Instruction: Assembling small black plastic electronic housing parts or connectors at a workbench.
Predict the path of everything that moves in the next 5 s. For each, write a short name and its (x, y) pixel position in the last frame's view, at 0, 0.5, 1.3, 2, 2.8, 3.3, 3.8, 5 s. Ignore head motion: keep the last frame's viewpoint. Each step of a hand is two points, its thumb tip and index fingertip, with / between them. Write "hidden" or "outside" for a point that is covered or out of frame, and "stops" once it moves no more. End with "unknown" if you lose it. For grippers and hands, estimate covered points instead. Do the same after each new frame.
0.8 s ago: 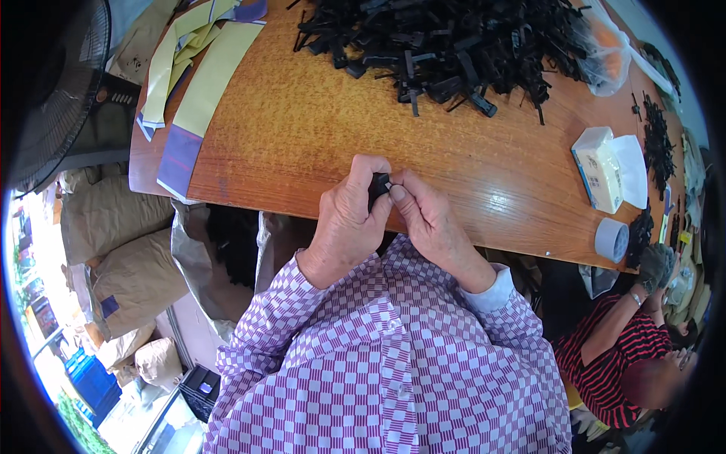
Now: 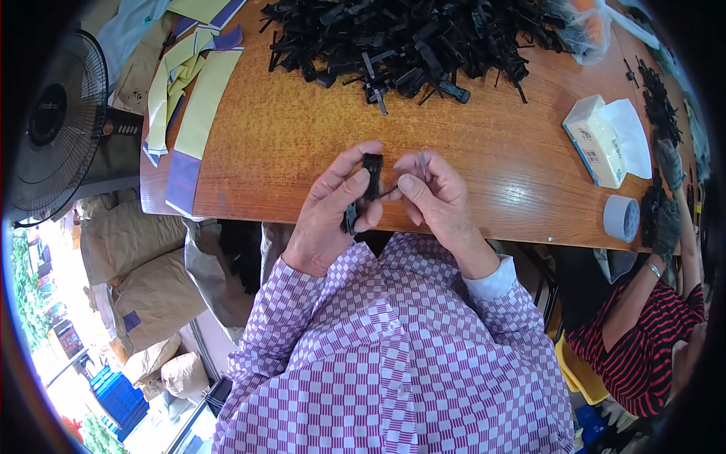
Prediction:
black plastic housing part: (370, 182) (369, 189) (335, 183) (191, 214) hidden hidden hidden hidden
black plastic housing part: (454, 92) (454, 92) (454, 92) (454, 92) (423, 154) (359, 215) (332, 184) (371, 165)
small metal trimming blade: (423, 167) (398, 165) (343, 180) (386, 169) (435, 159) hidden hidden (375, 163)
left hand: (363, 172)/(374, 147) (372, 199)/(381, 166) (335, 190)/(334, 163) (196, 224)/(190, 208) (318, 179)/(326, 162) (341, 194)/(373, 194) (340, 199)/(339, 169) (375, 177)/(375, 147)
right hand: (403, 177)/(395, 166) (378, 182)/(372, 174) (345, 181)/(337, 168) (437, 123)/(446, 99) (439, 166)/(439, 148) (377, 218)/(367, 192) (346, 192)/(346, 174) (380, 168)/(367, 151)

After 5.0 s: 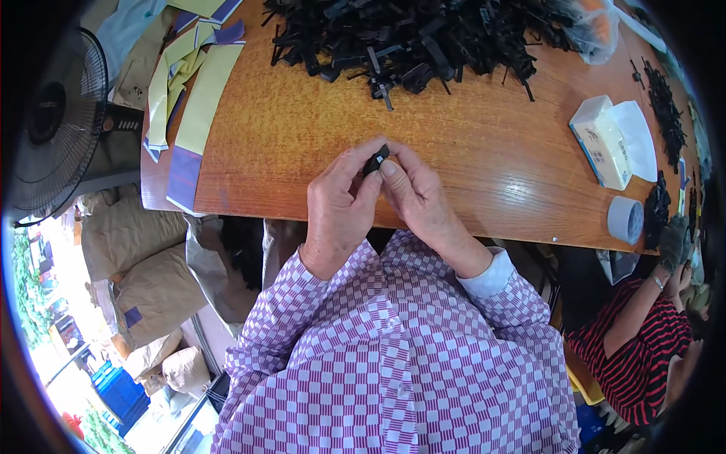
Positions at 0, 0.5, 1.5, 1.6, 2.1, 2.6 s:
black plastic housing part: (375, 161) (382, 163) (327, 163) (320, 162) (310, 177) (327, 182)
small metal trimming blade: (380, 160) (388, 163) (385, 157) (379, 157) (349, 150) (350, 162)
left hand: (379, 174)/(379, 144) (384, 177)/(382, 147) (315, 163)/(321, 138) (311, 165)/(320, 139) (301, 177)/(311, 149) (338, 193)/(336, 160)
right hand: (385, 165)/(372, 148) (390, 170)/(378, 150) (364, 173)/(357, 164) (357, 174)/(349, 165) (331, 168)/(328, 159) (336, 178)/(339, 183)

